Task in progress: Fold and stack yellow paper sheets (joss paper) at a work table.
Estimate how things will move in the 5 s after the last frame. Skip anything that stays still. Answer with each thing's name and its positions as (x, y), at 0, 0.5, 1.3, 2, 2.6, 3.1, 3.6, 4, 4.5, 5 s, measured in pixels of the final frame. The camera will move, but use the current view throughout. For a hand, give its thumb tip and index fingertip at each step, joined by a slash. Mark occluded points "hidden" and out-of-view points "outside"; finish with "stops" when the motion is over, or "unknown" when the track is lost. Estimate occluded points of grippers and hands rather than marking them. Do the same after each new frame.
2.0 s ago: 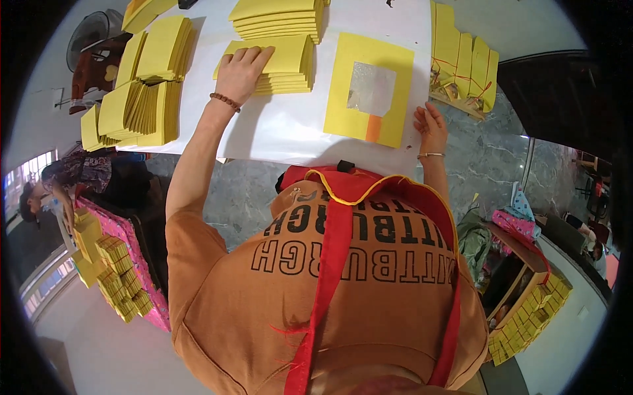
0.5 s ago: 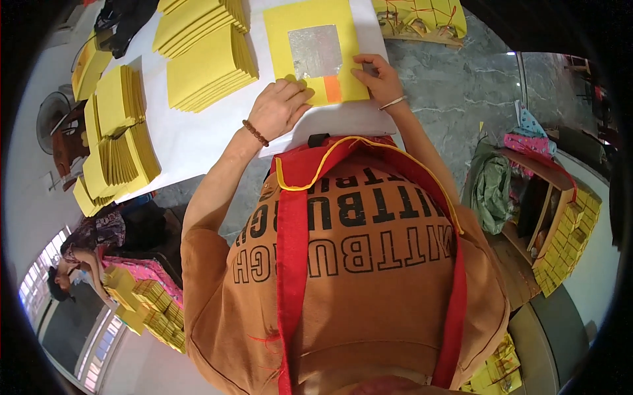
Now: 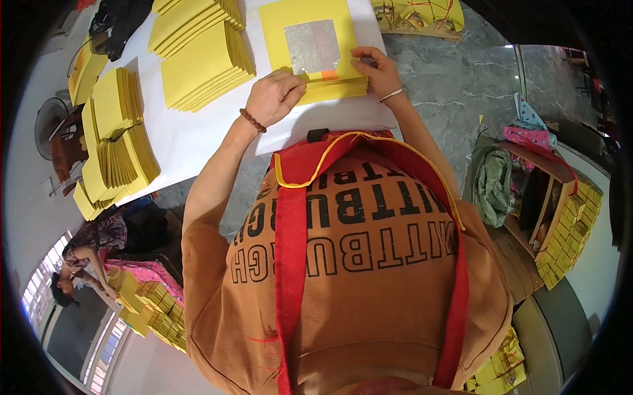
yellow joss paper with silver foil: (312, 45) (312, 45) (316, 60) (312, 59) (312, 58) (312, 57) (309, 55) (308, 58) (314, 56) (256, 39)
left hand: (302, 88)/(297, 86) (299, 84)/(297, 86) (276, 93)/(288, 76) (278, 64)/(272, 73) (278, 62)/(270, 62) (327, 66)/(320, 40) (323, 75)/(313, 45) (311, 87)/(300, 56) (315, 88)/(319, 58) (245, 63)/(248, 27)
right hand: (354, 63)/(353, 53) (363, 52)/(353, 53) (365, 77)/(358, 68) (345, 63)/(351, 47) (343, 57)/(349, 45) (344, 59)/(349, 47) (312, 84)/(310, 55) (302, 90)/(304, 58) (324, 68)/(323, 39) (400, 20)/(391, 12)

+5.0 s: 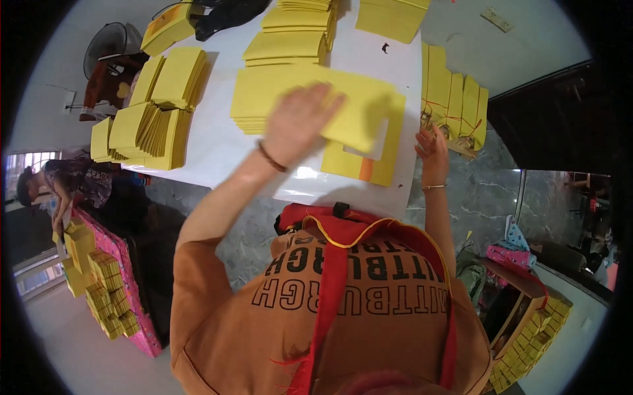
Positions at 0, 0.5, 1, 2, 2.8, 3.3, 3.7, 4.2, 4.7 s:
yellow joss paper with silver foil: (344, 109) (276, 95) (278, 102) (273, 93) stops
yellow joss paper with silver foil: (370, 150) (370, 150) (370, 150) (375, 134) (380, 136) (379, 136) (379, 138) (379, 155) (378, 141)
left hand: (320, 120)/(343, 96) (265, 108)/(281, 88) (276, 128)/(282, 97) (344, 178)/(355, 160) (350, 163)/(348, 161) (349, 159)/(347, 158) (341, 163)/(351, 140) (332, 174)/(339, 166) (342, 132)/(330, 136)
right hand: (439, 136)/(434, 125) (414, 150)/(411, 143) (399, 153)/(401, 146) (383, 152)/(385, 141) (382, 154)/(382, 149) (385, 154)/(383, 148) (383, 161)/(381, 152) (386, 190)/(382, 181) (391, 148)/(394, 148)

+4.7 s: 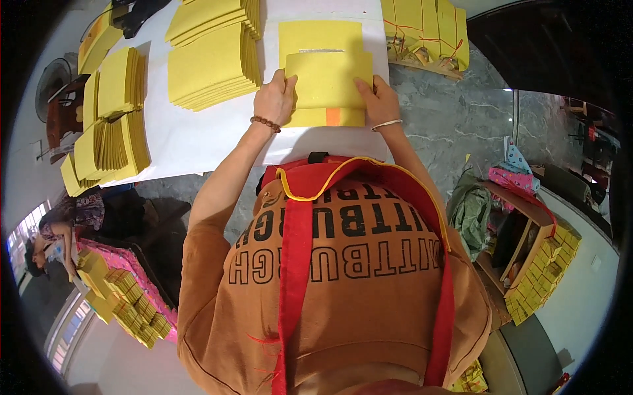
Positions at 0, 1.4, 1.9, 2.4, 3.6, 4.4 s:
yellow joss paper with silver foil: (328, 81) (323, 82) (330, 82) (330, 72) (225, 50) hidden
stack of folded yellow papers: (213, 68) (213, 68) (213, 68) (213, 68) (222, 65) (212, 97)
left hand: (296, 78)/(284, 85) (338, 99)/(333, 71) (315, 94)/(315, 65) (321, 93)/(331, 75) (193, 73)/(203, 79) (210, 129)/(200, 105)
right hand: (357, 83)/(362, 81) (349, 88)/(356, 66) (326, 106)/(326, 82) (404, 59)/(401, 44) (242, 52)/(250, 43) (242, 100)/(242, 48)

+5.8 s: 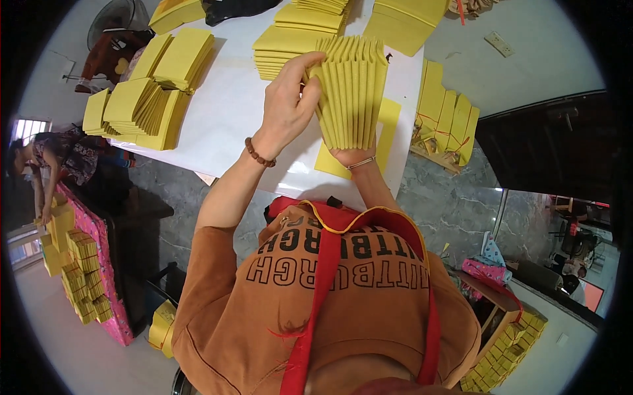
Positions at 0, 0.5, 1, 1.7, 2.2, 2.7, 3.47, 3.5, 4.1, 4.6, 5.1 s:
stack of folded yellow papers: (348, 91) (347, 91) (344, 90) (352, 69) (301, 13) (304, 19) (309, 14) (309, 14) (306, 14) (299, 27) (302, 17)
left hand: (321, 80)/(318, 59) (329, 77)/(316, 62) (336, 78)/(309, 64) (335, 72)/(309, 44) (278, 7)/(290, 12) (283, 11)/(295, 17) outside/(276, 6) outside/(273, 4) outside (323, 14)/(315, 2) outside
right hand: (366, 107)/(346, 93) (368, 105)/(345, 93) (369, 108)/(345, 94) (364, 100)/(360, 85) (321, 29)/(328, 26) (314, 41)/(322, 38) (327, 40)/(337, 36) (332, 40)/(341, 37) (360, 79)/(358, 74) (379, 115)/(378, 109) (400, 128)/(399, 122)

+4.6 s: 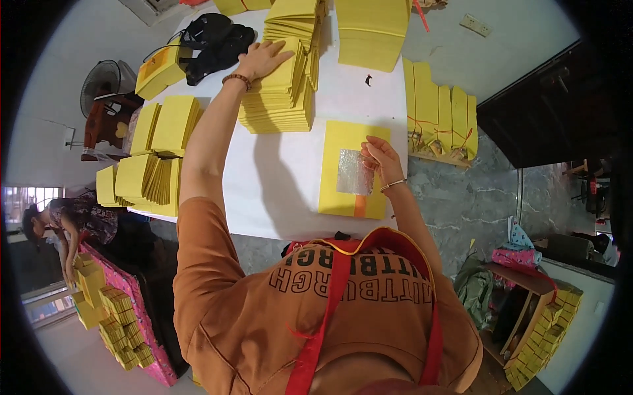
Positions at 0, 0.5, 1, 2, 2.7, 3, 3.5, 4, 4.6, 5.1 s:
stack of folded yellow papers: (273, 72) (268, 66) (261, 84) stops
yellow joss paper with silver foil: (355, 171) (355, 171) (355, 171) (367, 181) (370, 180) (370, 180) (369, 177) (367, 178) (368, 184) (363, 172)
left hand: (291, 55)/(282, 42) (277, 33)/(275, 13) (318, 165)/(317, 152) (347, 210)/(351, 195) (347, 200)/(346, 197) (346, 197)/(344, 196) (344, 191)/(342, 191) (331, 188)/(340, 175) (336, 186)/(332, 183) (335, 166)/(327, 171)
right hand: (369, 145)/(368, 139) (393, 153)/(392, 146) (392, 177)/(392, 168) (379, 194)/(379, 190) (387, 186)/(378, 186) (390, 184)/(379, 187) (385, 190)/(379, 184) (381, 192)/(381, 179) (378, 200)/(379, 188) (379, 180)/(386, 165)

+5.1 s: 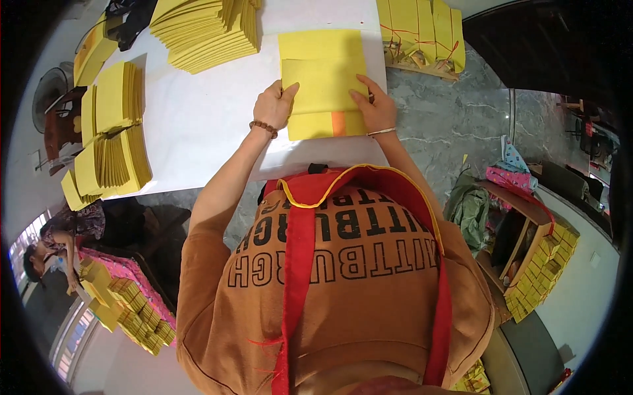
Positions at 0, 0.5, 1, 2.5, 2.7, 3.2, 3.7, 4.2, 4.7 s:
yellow joss paper with silver foil: (323, 86) (324, 87) (323, 80) (331, 77) (255, 93) (209, 100) (214, 107) (208, 102) (208, 102)
left hand: (296, 85)/(290, 93) (293, 81)/(280, 68) (332, 98)/(333, 73) (333, 94)/(338, 75) (263, 103)/(266, 76) (219, 113)/(215, 93) (230, 114)/(219, 96) (294, 118)/(299, 100) (320, 130)/(318, 126)
right hand: (352, 94)/(359, 77) (353, 94)/(359, 79) (345, 95)/(352, 75) (370, 61)/(373, 40) (396, 66)/(396, 52) (379, 77)/(377, 68) (379, 84)/(377, 77) (356, 94)/(355, 83) (353, 99)/(352, 95)

